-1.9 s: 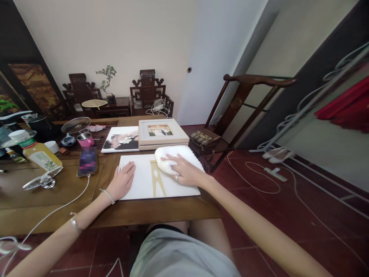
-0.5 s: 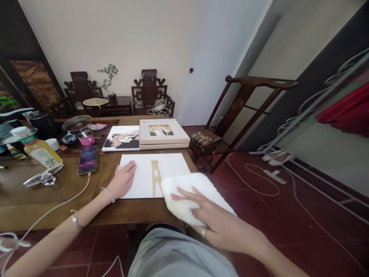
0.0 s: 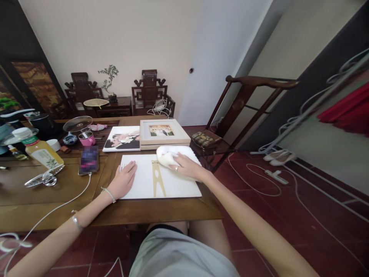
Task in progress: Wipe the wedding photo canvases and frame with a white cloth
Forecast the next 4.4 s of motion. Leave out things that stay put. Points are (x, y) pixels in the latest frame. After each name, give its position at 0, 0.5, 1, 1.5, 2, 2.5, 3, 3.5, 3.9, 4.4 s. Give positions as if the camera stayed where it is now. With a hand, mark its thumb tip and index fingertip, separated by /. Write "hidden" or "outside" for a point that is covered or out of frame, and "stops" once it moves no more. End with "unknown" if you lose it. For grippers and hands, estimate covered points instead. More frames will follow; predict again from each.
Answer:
folded white cloth: (176, 158) (187, 184) (171, 166) (166, 181) (160, 165) (161, 189) (158, 164) (149, 186) (159, 166) (140, 156)
left hand: (133, 175)/(139, 167) (133, 175)/(139, 167) (134, 175)/(139, 167) (134, 174)/(138, 166) (134, 174)/(138, 166) (133, 174)/(139, 166) (134, 173)/(139, 165) (127, 161)/(131, 157) (136, 174)/(140, 166) (136, 174)/(140, 167)
right hand: (170, 166)/(166, 164) (184, 201)/(178, 200) (160, 166)/(162, 170) (163, 202)/(152, 200) (151, 178)/(147, 177) (152, 214)/(147, 209) (148, 177)/(145, 176) (144, 210)/(142, 208) (147, 164)/(151, 168) (130, 154)/(132, 153)

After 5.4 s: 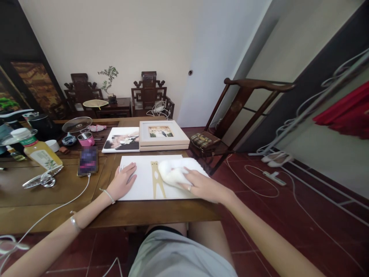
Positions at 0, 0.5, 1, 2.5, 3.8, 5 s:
folded white cloth: (180, 172) (183, 174) (180, 170) (165, 180) (160, 192) (159, 167)
right hand: (180, 183)/(177, 181) (182, 189)/(179, 189) (179, 180)/(177, 181) (162, 202)/(156, 202) (150, 217)/(145, 212) (152, 172)/(155, 176)

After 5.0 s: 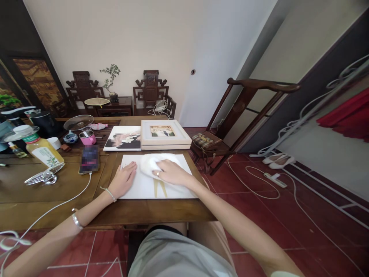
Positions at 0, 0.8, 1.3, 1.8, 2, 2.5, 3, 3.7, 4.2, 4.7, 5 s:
folded white cloth: (161, 166) (140, 159) (185, 163) (185, 174) (187, 181) (177, 158) (194, 198) (181, 162) (188, 186) (171, 164) (177, 189)
right hand: (154, 171)/(157, 175) (131, 152)/(135, 154) (175, 160)/(179, 164) (181, 193)/(179, 197) (183, 201)/(184, 205) (171, 166)/(170, 166) (192, 222)/(195, 229) (175, 173)/(175, 172) (187, 200)/(185, 198) (160, 169)/(162, 174) (168, 207)/(169, 209)

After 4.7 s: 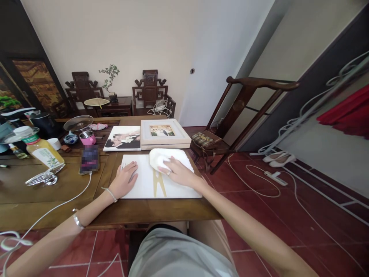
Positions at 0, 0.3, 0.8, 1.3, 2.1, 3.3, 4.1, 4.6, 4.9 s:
folded white cloth: (170, 163) (176, 188) (163, 160) (167, 194) (155, 174) (151, 192) (168, 169) (176, 158) (182, 168)
right hand: (160, 169)/(162, 173) (167, 206)/(169, 208) (152, 169)/(153, 169) (157, 220)/(152, 215) (145, 192)/(141, 188) (140, 216)/(140, 215) unknown

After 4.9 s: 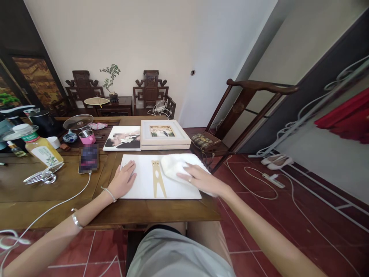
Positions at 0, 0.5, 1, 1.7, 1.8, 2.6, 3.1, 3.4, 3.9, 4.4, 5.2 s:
folded white cloth: (182, 168) (182, 168) (183, 174) (178, 161) (179, 161) (176, 164) (168, 184) (162, 164) (163, 184) (158, 163) (156, 178)
right hand: (178, 176)/(180, 179) (176, 171)/(179, 175) (180, 185)/(185, 190) (170, 157)/(176, 166) (169, 159)/(175, 167) (166, 159)/(171, 168) (160, 205)/(166, 208) (151, 173)/(153, 175) (152, 207)/(153, 206) (146, 174)/(149, 175) (145, 193)/(148, 195)

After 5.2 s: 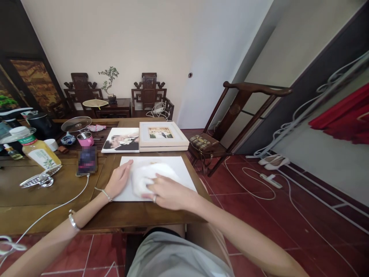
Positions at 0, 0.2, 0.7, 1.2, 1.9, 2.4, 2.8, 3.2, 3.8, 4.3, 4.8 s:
folded white cloth: (155, 180) (155, 169) (138, 160) (175, 164) (186, 193) (176, 160) (187, 190) (179, 175) (170, 192) (163, 166) (161, 182)
left hand: (130, 166)/(133, 161) (134, 172)/(138, 167) (134, 177)/(138, 170) (133, 175)/(136, 167) (129, 176)/(136, 167) stops
right hand: (144, 195)/(146, 198) (142, 165)/(148, 173) (125, 152)/(131, 159) (167, 161)/(170, 168) (182, 215)/(191, 222) (169, 163)/(176, 168) (186, 207)/(196, 213) (171, 176)/(177, 183) (162, 213)/(166, 217) (149, 170)/(153, 175) (148, 202)/(146, 203)

